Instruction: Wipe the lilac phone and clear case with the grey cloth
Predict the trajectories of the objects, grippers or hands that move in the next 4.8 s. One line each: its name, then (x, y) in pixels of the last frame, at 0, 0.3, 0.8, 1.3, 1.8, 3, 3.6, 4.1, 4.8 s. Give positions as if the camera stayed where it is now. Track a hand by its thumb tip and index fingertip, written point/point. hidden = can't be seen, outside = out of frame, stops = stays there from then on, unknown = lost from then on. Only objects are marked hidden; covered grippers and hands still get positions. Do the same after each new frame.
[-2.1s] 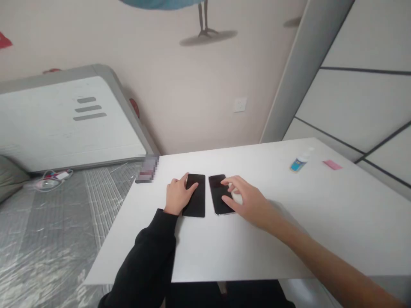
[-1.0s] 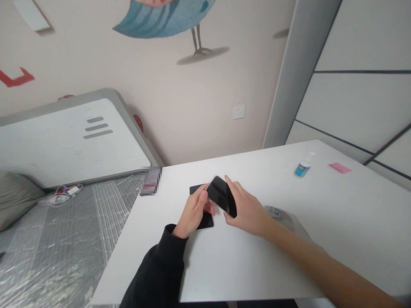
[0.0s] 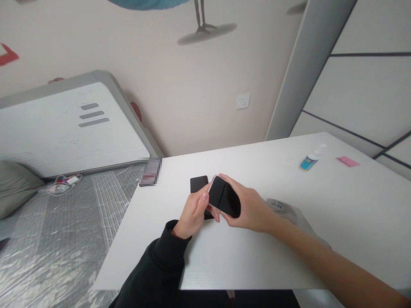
lilac phone: (225, 197) (228, 195) (228, 196) (228, 196) (229, 197) (229, 220) stops
clear phone case: (224, 198) (227, 197) (227, 198) (227, 198) (227, 199) (229, 221) stops
left hand: (209, 190)/(225, 183) (214, 200)/(224, 184) (217, 211)/(227, 192) (216, 209)/(226, 193) (219, 209)/(227, 193) (215, 209)/(222, 204) (217, 216)/(224, 209) (214, 213)/(223, 209) (215, 221)/(222, 211)
right hand: (227, 209)/(219, 174) (237, 205)/(222, 171) (238, 204)/(221, 173) (238, 203)/(222, 174) (239, 204)/(222, 174) (241, 229)/(218, 205) (241, 231)/(223, 211) (242, 232)/(223, 210) (242, 221)/(221, 207)

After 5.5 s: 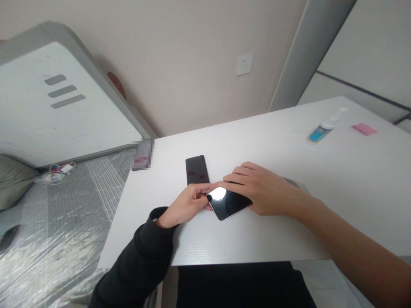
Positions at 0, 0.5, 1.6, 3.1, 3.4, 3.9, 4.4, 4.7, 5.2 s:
lilac phone: (230, 201) (231, 195) (262, 151) (216, 154) (218, 161) (220, 163) (214, 161) (221, 172) (219, 155)
clear phone case: (229, 203) (229, 198) (219, 164) (240, 163) stops
grey cloth: (292, 185) (292, 185) (292, 185) (287, 195) (300, 171) (265, 144) (217, 156) (226, 157) (215, 182)
left hand: (214, 202)/(229, 198) (209, 190)/(222, 186) (204, 166)/(205, 166) (221, 162)/(220, 156) (228, 166)/(226, 160) (226, 168)/(224, 148) (202, 150)/(222, 152) (212, 154)/(227, 155) (203, 151)/(223, 157)
right hand: (245, 192)/(219, 189) (236, 191)/(216, 180) (265, 139)/(250, 127) (282, 185)/(288, 179) (322, 149)/(300, 159) (279, 126)/(277, 136) (214, 209)/(205, 168) (219, 199)/(214, 160) (219, 218)/(211, 190)

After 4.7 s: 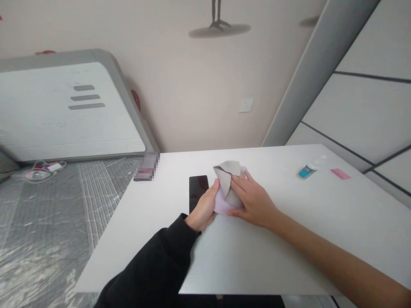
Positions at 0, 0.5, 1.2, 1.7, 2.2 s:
lilac phone: (224, 194) (224, 178) (217, 181) (228, 178) (223, 177)
grey cloth: (230, 181) (217, 203) (227, 189) (221, 200) (219, 200)
left hand: (219, 176)/(230, 179) (211, 172)/(226, 180) (208, 171)/(224, 175) (211, 173)/(228, 183) (207, 169)/(227, 175)
right hand: (220, 221)/(218, 181) (220, 241)/(213, 211) (225, 218)/(218, 198) (223, 232)/(212, 209) (224, 234)/(216, 211)

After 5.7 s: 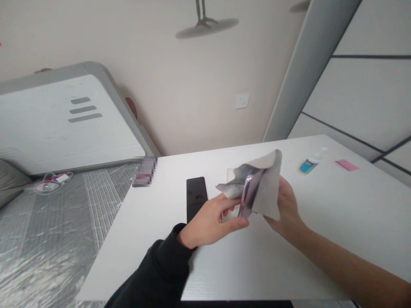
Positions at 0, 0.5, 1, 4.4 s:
lilac phone: (248, 195) (238, 200) (237, 208) (243, 209)
grey cloth: (258, 182) (248, 179) (237, 181) (237, 188)
left hand: (252, 219)/(246, 216) (241, 204)/(247, 201) (241, 202)/(244, 217) (252, 244)/(254, 196)
right hand: (258, 180)/(248, 177) (245, 177)/(242, 182) (239, 180)/(241, 186) (246, 175)/(249, 191)

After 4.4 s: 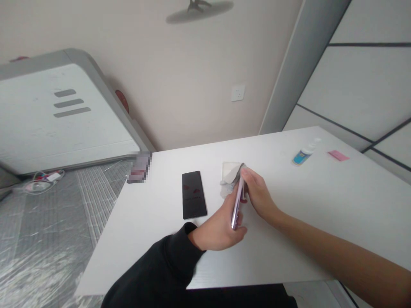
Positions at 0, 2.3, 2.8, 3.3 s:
grey cloth: (232, 181) (215, 208) (212, 204) (221, 190)
right hand: (241, 168)/(244, 183) (226, 226)/(209, 198) (224, 238)/(206, 197) (233, 193)/(220, 181)

